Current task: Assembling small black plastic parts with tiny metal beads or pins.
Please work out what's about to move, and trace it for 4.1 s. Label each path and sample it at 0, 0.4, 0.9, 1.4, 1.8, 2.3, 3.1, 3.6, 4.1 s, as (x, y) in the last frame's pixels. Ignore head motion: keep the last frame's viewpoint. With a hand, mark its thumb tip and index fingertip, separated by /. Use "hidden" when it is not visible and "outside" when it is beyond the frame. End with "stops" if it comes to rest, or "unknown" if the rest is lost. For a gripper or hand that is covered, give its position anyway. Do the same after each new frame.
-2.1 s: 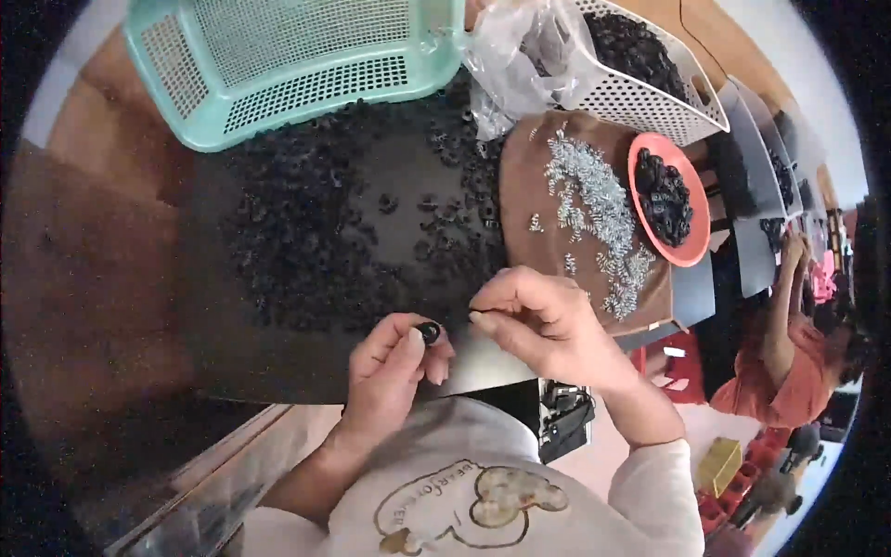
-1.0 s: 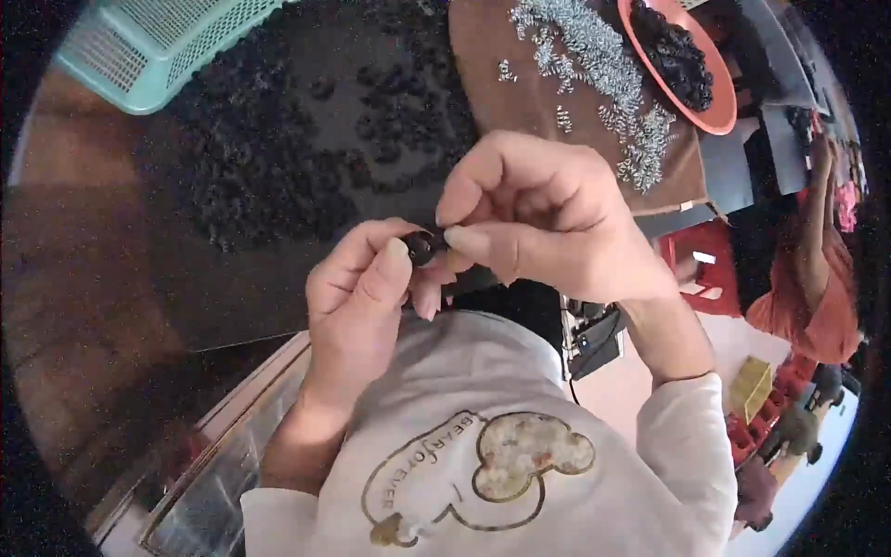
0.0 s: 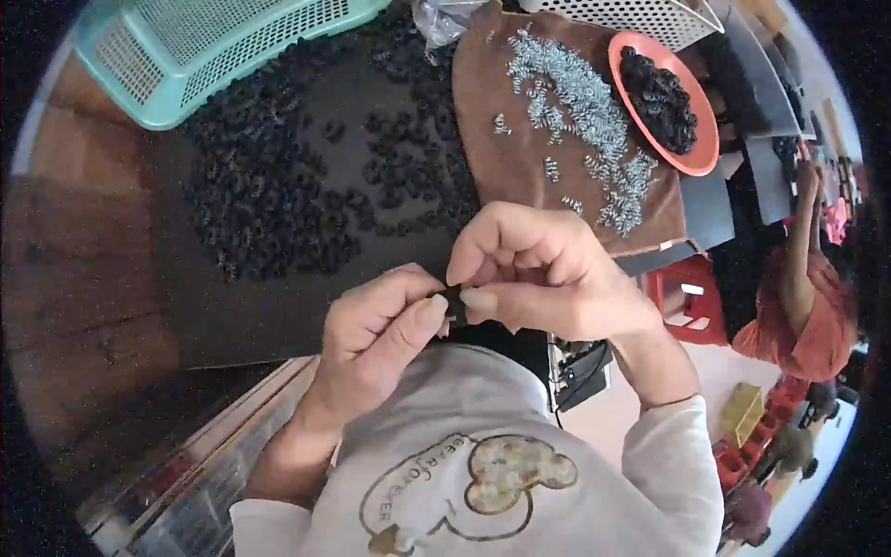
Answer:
black plastic cord-lock housing: (447, 302) (451, 312) (453, 311) (450, 316) (429, 290) (455, 297) (605, 193) hidden hidden
black plastic plunger insert: (458, 297) (461, 312) (463, 311) (459, 316) (441, 285) (459, 289) (612, 180) hidden hidden
left hand: (439, 305)/(450, 315) (441, 312)/(447, 323) (439, 314)/(442, 330) (434, 314)/(443, 329) (414, 298)/(432, 305) (441, 299)/(454, 326) (415, 281)/(439, 292) (425, 282)/(435, 304) (443, 291)/(449, 309)
right hand: (476, 306)/(459, 285) (477, 312)/(452, 278) (488, 316)/(446, 264) (481, 318)/(441, 266) (459, 299)/(452, 278) (456, 330)/(481, 286) (564, 244)/(593, 185) (656, 135)/(661, 123) (352, 136)/(341, 116)

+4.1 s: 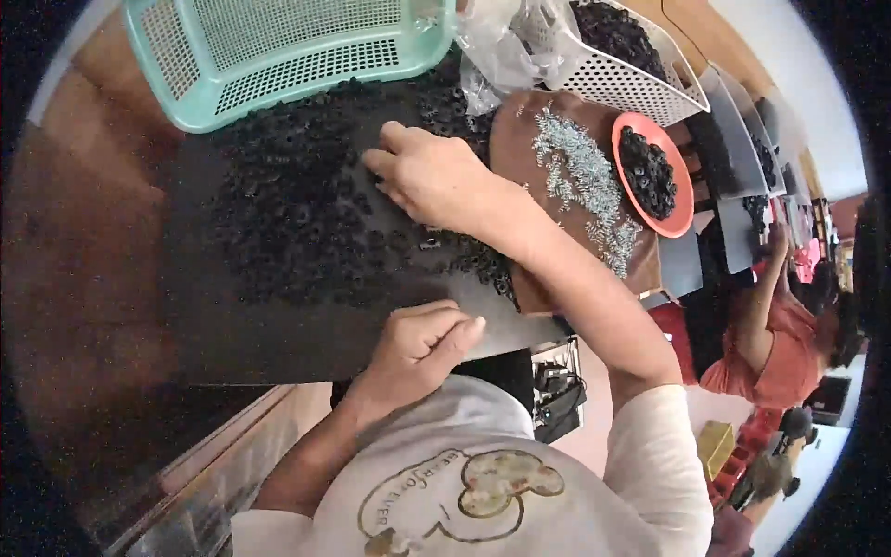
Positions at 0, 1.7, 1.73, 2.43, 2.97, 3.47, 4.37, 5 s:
black plastic cord-lock housing: hidden (451, 300) (449, 300) (444, 266) (483, 253) (503, 258) (484, 266) (495, 265)
small silver metal spring: hidden (561, 229) (561, 229) (473, 211) hidden hidden hidden hidden
left hand: (469, 326)/(469, 343) (431, 285)/(456, 301) (430, 285)/(455, 301) (420, 258)/(447, 275) (460, 237)/(487, 265) (485, 243)/(510, 269) (463, 253)/(487, 277) (471, 249)/(496, 275)
right hand: (394, 182)/(387, 162) (573, 244)/(578, 231) (573, 244)/(579, 231) (493, 232)/(487, 215) (584, 216)/(597, 227) (589, 227)/(578, 214) (584, 241)/(583, 233) (519, 262)/(510, 257)

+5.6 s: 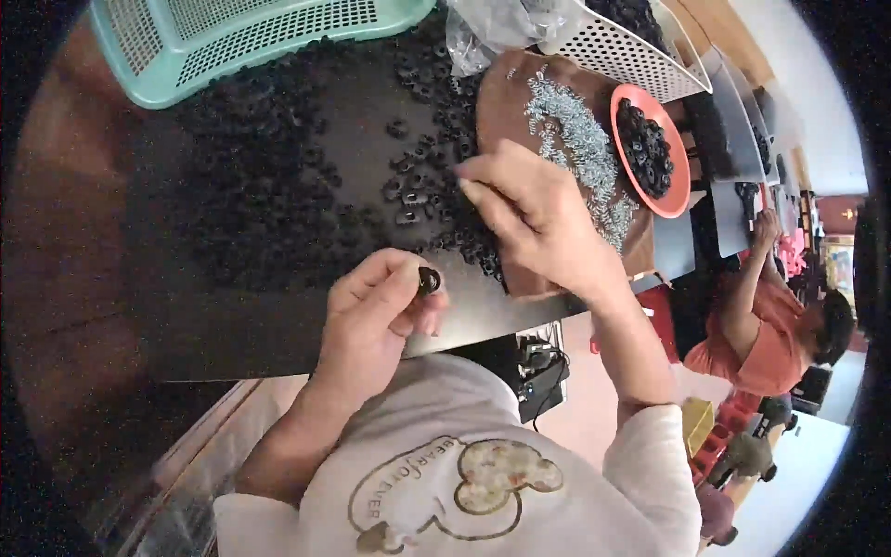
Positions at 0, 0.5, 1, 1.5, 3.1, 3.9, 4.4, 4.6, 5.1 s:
black plastic cord-lock housing: (427, 280) (400, 297) (397, 300) (394, 297) (392, 296) (392, 297) (386, 284) (385, 277) (427, 266)
small silver metal spring: (430, 280) (405, 297) (401, 300) (398, 299) (396, 297) (396, 298) (390, 286) (389, 279) hidden
black plastic plunger insert: hidden hidden hidden hidden hidden hidden (386, 145) (404, 215) (440, 260)
left hand: (406, 266)/(435, 280) (376, 286)/(406, 300) (374, 286)/(403, 300) (372, 285)/(401, 302) (368, 284)/(399, 299) (366, 287)/(400, 298) (360, 279)/(389, 292) (355, 272)/(388, 285) (397, 255)/(430, 263)
right hand: (475, 210)/(474, 192) (445, 148)/(429, 133) (441, 145)/(424, 130) (434, 155)/(425, 145) (417, 146)/(424, 134) (418, 151)/(396, 133) (405, 153)/(397, 135) (413, 222)/(418, 210) (461, 267)/(456, 264)

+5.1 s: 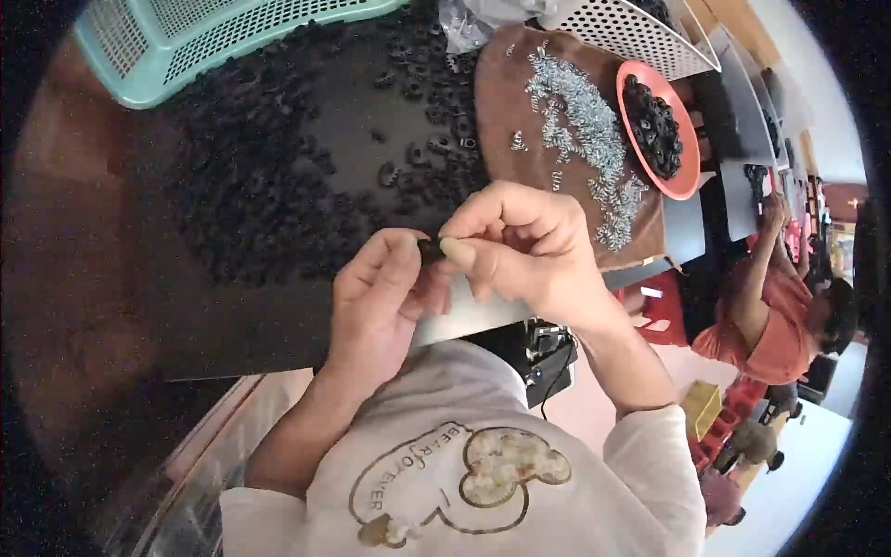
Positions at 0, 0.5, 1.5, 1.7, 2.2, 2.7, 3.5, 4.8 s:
black plastic cord-lock housing: (427, 252) (449, 273) (443, 290) (448, 290) (447, 304) (440, 305) (447, 299) (460, 296)
black plastic plunger insert: (440, 246) (464, 265) (456, 282) (459, 282) (457, 298) (452, 301) (458, 295) (461, 282)
left hand: (396, 241)/(431, 249) (431, 272)/(459, 270) (433, 291)/(450, 290) (435, 296)/(454, 293) (435, 307)/(450, 307) (428, 303)/(450, 297) (434, 308)/(450, 298) (443, 305)/(453, 305)
right hand: (462, 253)/(456, 250) (486, 260)/(486, 262) (471, 290)/(471, 284) (475, 291)/(475, 283) (468, 305)/(475, 299) (469, 301)/(464, 292) (474, 294)/(458, 274) (454, 340)/(466, 275)

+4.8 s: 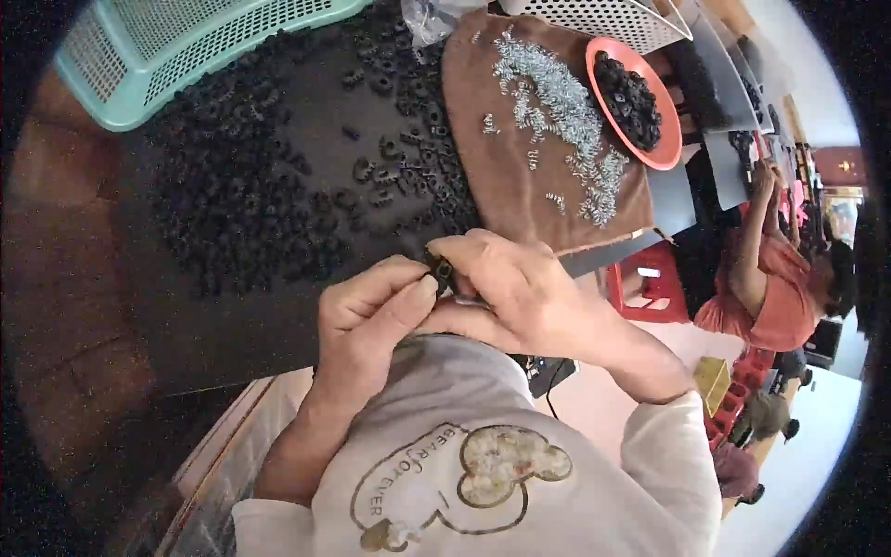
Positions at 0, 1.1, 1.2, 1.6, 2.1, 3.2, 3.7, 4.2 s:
black plastic cord-lock housing: (441, 280) (430, 265) (425, 269) (428, 286) (437, 288) (448, 296) (447, 298) (460, 312)
black plastic plunger insert: (441, 266) (437, 253) (432, 257) (435, 275) (446, 282) (454, 289) (458, 293) (468, 309)
left hand: (426, 290)/(437, 290) (417, 285)/(421, 261) (419, 287)/(422, 263) (414, 287)/(436, 286) (423, 289)/(434, 299) (439, 304)/(440, 308) (433, 293)/(445, 312) (443, 301)/(447, 325)
right hand: (439, 324)/(445, 258) (442, 282)/(437, 229) (441, 291)/(434, 234) (452, 285)/(435, 270) (460, 286)/(458, 282) (467, 299)/(468, 295) (480, 297)/(477, 288) (484, 314)/(476, 283)

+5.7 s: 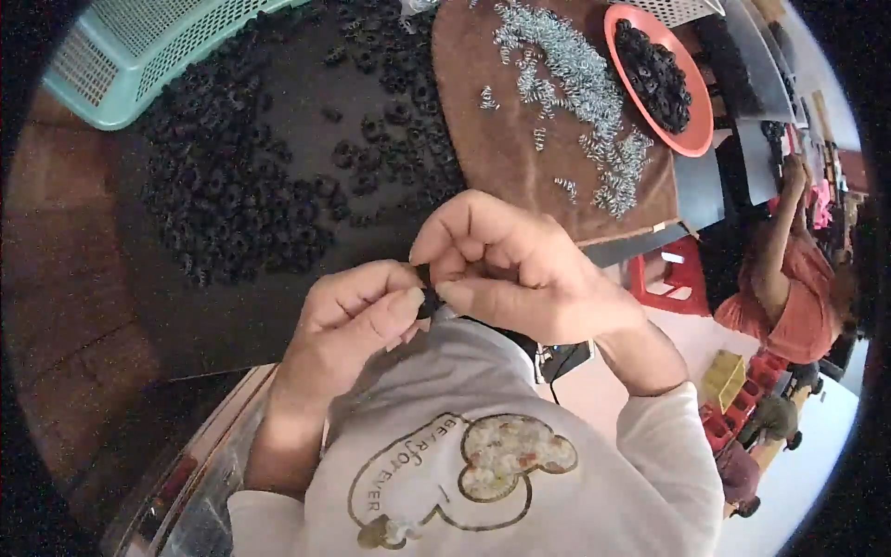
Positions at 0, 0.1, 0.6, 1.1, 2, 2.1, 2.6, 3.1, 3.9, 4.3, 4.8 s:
black plastic cord-lock housing: (427, 299) (430, 304) (430, 304) (426, 292) (435, 295) (436, 293) (432, 299) (438, 321) (425, 296) (432, 293) (440, 310)
black plastic plunger insert: (434, 297) (437, 300) (437, 300) (433, 288) (451, 290) (451, 288) (449, 291) (449, 317) (430, 284) (425, 275) hidden
left hand: (408, 291)/(420, 312) (411, 298)/(421, 320) (416, 307)/(425, 320) (414, 291)/(426, 306) (412, 284)/(433, 310) (411, 283)/(432, 309) (408, 290)/(431, 310) (421, 310)/(427, 332) (410, 300)/(430, 307) (424, 304)/(433, 320) (425, 299)/(443, 319)
right hand: (453, 293)/(432, 264) (455, 298)/(434, 267) (449, 305)/(431, 261) (452, 293)/(435, 259) (462, 283)/(457, 283) (463, 281)/(455, 279) (469, 291)/(465, 281) (474, 318)/(458, 296) (450, 290)/(421, 258) (440, 334)/(434, 278) (442, 337)/(443, 284)

